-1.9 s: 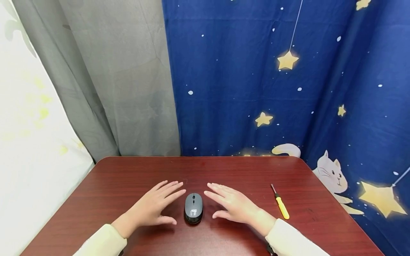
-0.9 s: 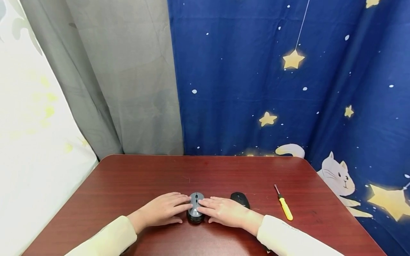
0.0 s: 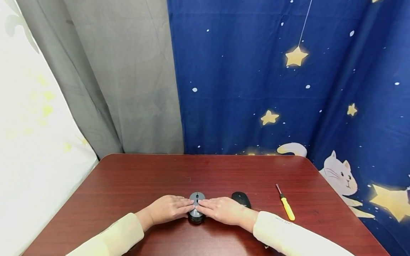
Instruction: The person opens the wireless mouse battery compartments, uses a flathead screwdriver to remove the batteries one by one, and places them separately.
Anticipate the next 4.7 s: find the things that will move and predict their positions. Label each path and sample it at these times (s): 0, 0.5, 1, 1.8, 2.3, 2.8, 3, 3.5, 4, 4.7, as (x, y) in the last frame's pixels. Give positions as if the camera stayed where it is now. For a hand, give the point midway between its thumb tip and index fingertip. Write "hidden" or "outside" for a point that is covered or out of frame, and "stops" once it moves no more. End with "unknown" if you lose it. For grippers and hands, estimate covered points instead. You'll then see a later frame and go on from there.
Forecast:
gray and black wireless mouse: (197, 207) (196, 207) (196, 205) (196, 196) (197, 193) (198, 192) (199, 192) (203, 191) (204, 194) (206, 196)
black battery cover: hidden hidden hidden hidden (197, 185) (199, 182) (201, 182) (204, 180) (205, 182) (207, 185)
left hand: (188, 213) (187, 211) (186, 205) (186, 191) (186, 186) (187, 182) (188, 182) (193, 185) (196, 189) (198, 193)
right hand: (198, 211) (197, 211) (198, 206) (199, 190) (201, 185) (203, 182) (204, 182) (207, 181) stops

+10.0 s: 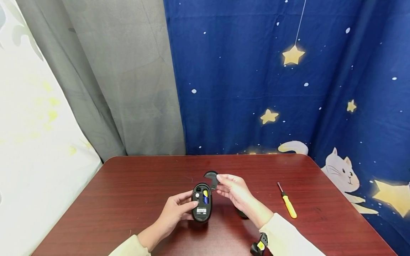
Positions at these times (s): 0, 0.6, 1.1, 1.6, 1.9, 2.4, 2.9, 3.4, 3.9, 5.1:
gray and black wireless mouse: (202, 202) (195, 204) (192, 205) stops
black battery cover: (212, 178) (209, 181) (206, 187) (204, 191) (203, 193) stops
left hand: (193, 198) (186, 200) stops
right hand: (212, 178) (209, 184) (205, 190) (202, 193) (201, 194) (201, 195) (201, 197) (201, 198) (201, 198) (212, 186)

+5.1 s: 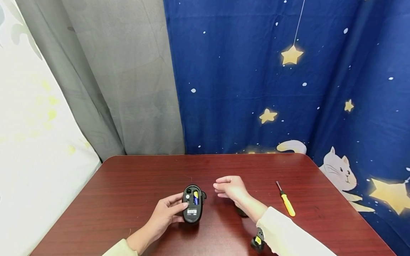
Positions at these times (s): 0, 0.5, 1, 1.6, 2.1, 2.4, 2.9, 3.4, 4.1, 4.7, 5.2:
yellow-handled flathead screwdriver: (285, 199) (285, 199) (285, 199) (285, 199) (285, 199) (285, 199) (285, 199) (285, 199) (288, 198) (288, 186) (281, 178)
right hand: (211, 185) (230, 178) (252, 181) (279, 188) (286, 197) (284, 201) (282, 205) (282, 206) (286, 204) (289, 191) (283, 181)

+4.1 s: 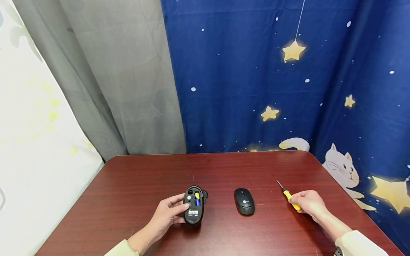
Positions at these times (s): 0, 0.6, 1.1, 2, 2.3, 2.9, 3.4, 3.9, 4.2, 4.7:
gray and black wireless mouse: (193, 206) (194, 205) (193, 206) (195, 206) (196, 206) (199, 206) (201, 207) (204, 207) stops
yellow-handled flathead screwdriver: (290, 197) (290, 185) (282, 177) (273, 171) (267, 169) (257, 169) (250, 171) (242, 171) (238, 172) (230, 174)
left hand: (185, 201) (185, 202) (185, 202) (186, 203) (188, 202) (190, 202) (193, 203) (195, 204) stops
right hand: (288, 203) (291, 190) (285, 180) (274, 166) (267, 164) (257, 162) (249, 162) (240, 161) (236, 162) (228, 164)

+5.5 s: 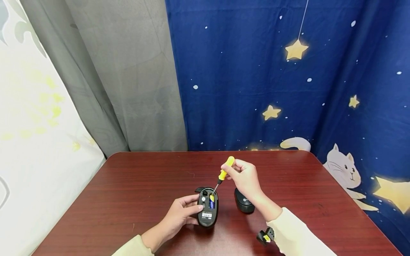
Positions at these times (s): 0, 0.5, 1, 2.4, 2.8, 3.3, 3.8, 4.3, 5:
gray and black wireless mouse: (208, 207) (207, 207) (208, 209) (206, 207) (206, 208) (208, 212) (209, 213) (208, 211) (207, 216)
left hand: (199, 203) (199, 203) (199, 205) (199, 203) (198, 204) (200, 208) (201, 208) (200, 207) (200, 211)
right hand: (218, 167) (217, 169) (214, 176) (218, 165) (213, 173) (218, 170) (218, 170) (218, 167) (217, 172)

